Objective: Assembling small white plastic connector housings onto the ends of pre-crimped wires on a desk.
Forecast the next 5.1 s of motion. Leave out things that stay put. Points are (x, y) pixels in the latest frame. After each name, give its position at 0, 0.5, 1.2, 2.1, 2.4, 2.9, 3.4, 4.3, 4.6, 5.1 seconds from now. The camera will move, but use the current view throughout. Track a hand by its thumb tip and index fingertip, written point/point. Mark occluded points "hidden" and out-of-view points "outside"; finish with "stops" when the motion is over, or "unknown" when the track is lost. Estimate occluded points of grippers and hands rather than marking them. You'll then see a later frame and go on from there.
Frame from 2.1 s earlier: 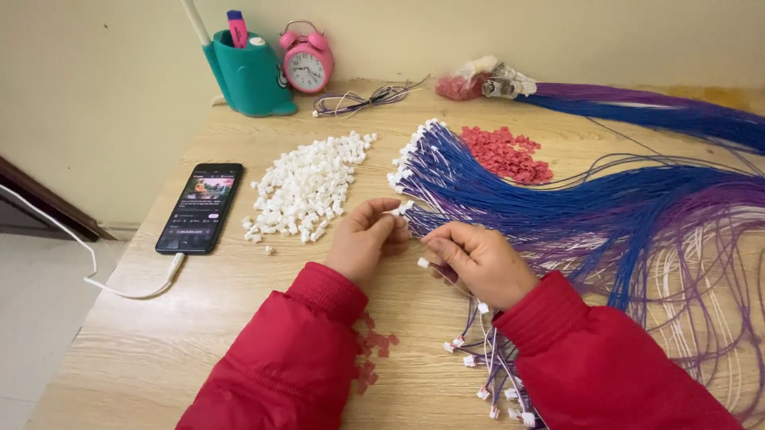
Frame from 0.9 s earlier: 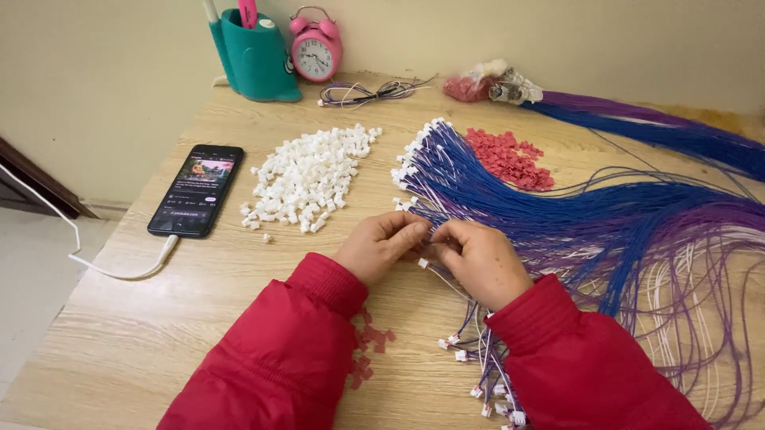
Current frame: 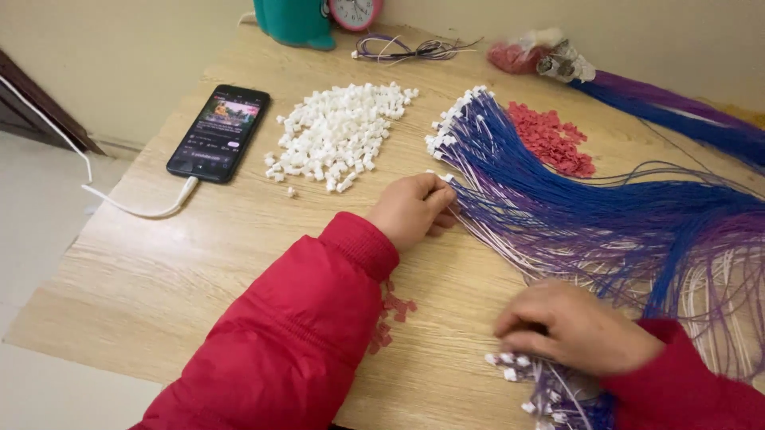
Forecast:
left hand: (452, 193)/(453, 202) (461, 196)/(461, 203) (458, 200)/(459, 201) (459, 202)/(457, 205) (461, 205)/(460, 205) (457, 202)/(460, 199) (456, 197)/(455, 200) (460, 196)/(456, 187) (464, 197)/(459, 188) (459, 196)/(457, 180)
right hand: (499, 347)/(499, 337) (418, 317)/(412, 303) (481, 196)/(476, 212) (471, 214)/(473, 192) (469, 211)/(470, 196) (474, 208)/(472, 199) (458, 214)/(466, 208) (460, 215)/(467, 212) (462, 214)/(467, 212) (464, 207)/(460, 206)

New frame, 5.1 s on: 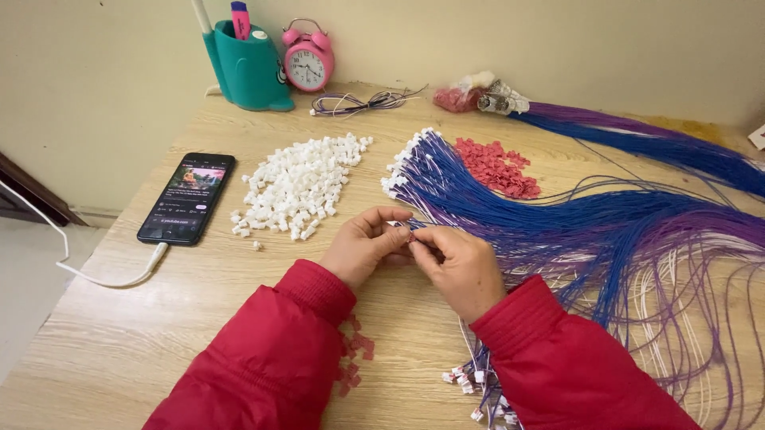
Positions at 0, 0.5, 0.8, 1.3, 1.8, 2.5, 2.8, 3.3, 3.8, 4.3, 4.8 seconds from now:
wire set with white connector: (410, 236) (411, 238) (412, 237) (411, 235) (413, 238) (416, 242) (416, 241) (437, 350) stops
left hand: (411, 230)/(409, 215) (410, 230)/(408, 211) (411, 230)/(410, 210) (408, 227)/(405, 209) (410, 230)/(406, 210) (409, 234)/(401, 208) (401, 223)/(401, 205) (376, 240)/(397, 224) (391, 228)/(400, 218) (411, 242)/(418, 230) (411, 242)/(415, 224)
right hand: (412, 241)/(409, 241) (412, 241)/(408, 239) (415, 240)/(411, 234) (413, 240)/(413, 234) (416, 241)/(412, 234) (415, 242)/(407, 236) (417, 245)/(415, 237) (421, 272)/(418, 255) (430, 256)/(436, 258) (408, 290)/(408, 277) (367, 354)/(366, 339)

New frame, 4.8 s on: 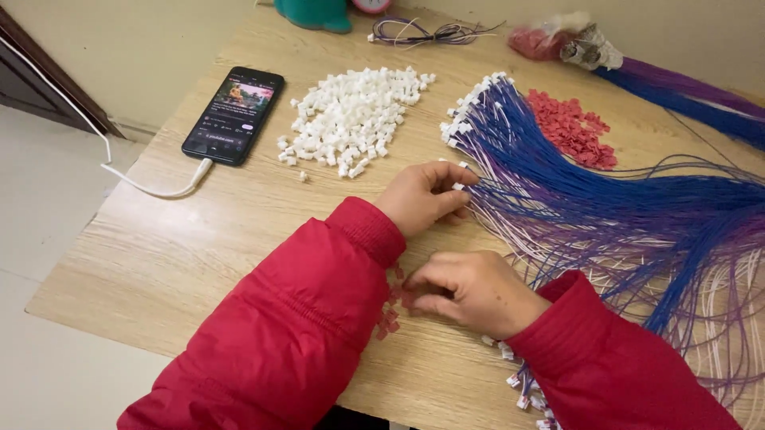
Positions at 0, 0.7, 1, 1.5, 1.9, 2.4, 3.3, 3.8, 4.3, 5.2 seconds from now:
wire set with white connector: (460, 188) (462, 189) (472, 202) (476, 204) (476, 204) (474, 198) (472, 197) (465, 202) stops
left hand: (465, 197)/(472, 179) (461, 193)/(473, 180) (466, 197)/(471, 187) (469, 202)/(471, 193) (471, 202)/(470, 197) (470, 193)/(467, 193) (463, 197)/(472, 186) (461, 187)/(463, 184) (465, 188)/(468, 185) (471, 188)/(467, 173)
right hand: (408, 305)/(409, 290) (448, 233)/(442, 244) (488, 197)/(478, 199) (489, 205)/(482, 191) (489, 201)/(494, 187) (481, 197)/(482, 193) (483, 202)/(487, 190) (474, 207)/(480, 197) stops

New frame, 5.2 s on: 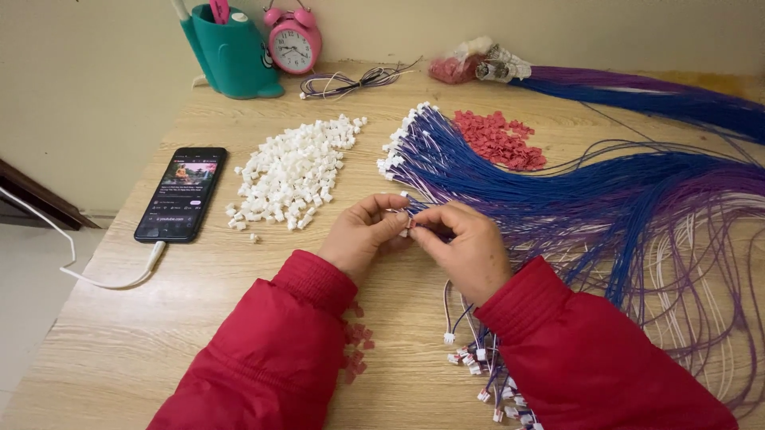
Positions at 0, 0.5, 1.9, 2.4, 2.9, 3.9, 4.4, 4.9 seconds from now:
wire set with white connector: (405, 232) (407, 230) (409, 230) (411, 232) (408, 232) (415, 231) (425, 205) hidden
right hand: (414, 231)/(414, 221) (419, 226)/(414, 218) (416, 227)/(412, 220) (418, 230)/(415, 225) (419, 227)/(411, 220) (427, 226)/(420, 217) (436, 208)/(428, 198) (405, 330)/(392, 314)

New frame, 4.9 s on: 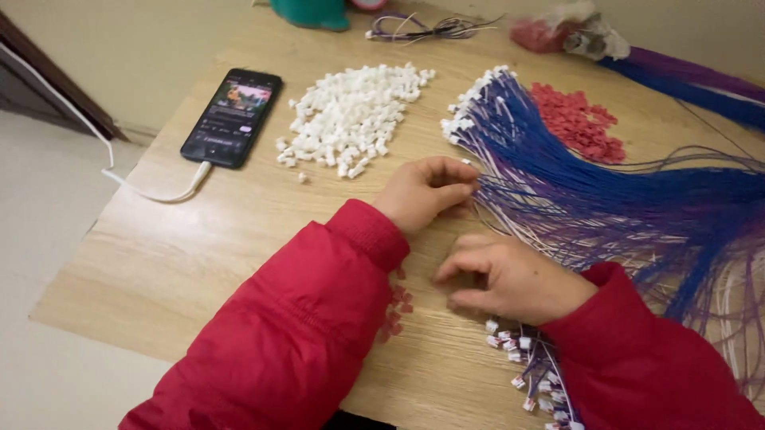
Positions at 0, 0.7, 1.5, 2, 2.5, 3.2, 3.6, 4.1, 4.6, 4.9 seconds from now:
left hand: (469, 188)/(474, 172) (466, 190)/(471, 177) (465, 196)/(471, 182) (475, 189)/(472, 189) (482, 194)/(476, 191) (470, 195)/(469, 179) (470, 194)/(467, 178) stops
right hand: (450, 303)/(439, 283) (404, 297)/(414, 291) (498, 194)/(487, 187) (489, 197)/(480, 191) (487, 199)/(485, 186) (476, 204)/(480, 194) (477, 203)/(482, 195) (481, 204)/(482, 197) stops

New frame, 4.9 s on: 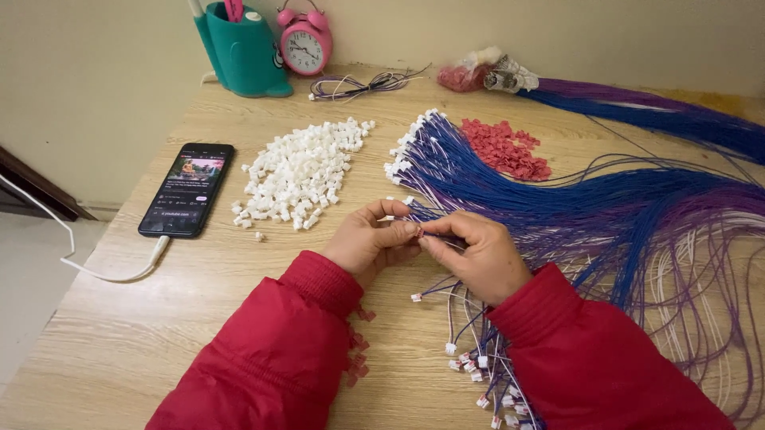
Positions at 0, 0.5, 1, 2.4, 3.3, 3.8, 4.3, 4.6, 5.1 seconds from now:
wire set with white connector: (417, 297) (417, 297) (417, 297) (417, 297) (454, 366) hidden hidden hidden hidden
wire set with white connector: (421, 232) (422, 231) (422, 229) (430, 310) (464, 367) hidden hidden hidden hidden
small pile of red clips: (359, 350) (359, 350) (359, 350) (359, 350) (359, 350) (359, 350) (369, 310) (375, 286) (358, 272)
left hand: (416, 227)/(408, 212) (421, 229)/(410, 216) (419, 225)/(412, 211) (394, 223)/(393, 205) (389, 217)/(399, 210) (384, 218)/(398, 207) (369, 192)/(376, 182) (372, 198)/(380, 186) (356, 182)/(363, 169)
right hand: (424, 240)/(422, 231) (422, 239)/(423, 233) (424, 235)/(425, 225) (418, 283)/(414, 269) (434, 351)/(435, 338) (362, 342)/(358, 310) (325, 310)/(314, 312) (375, 268)/(368, 252) (345, 312)/(338, 306)

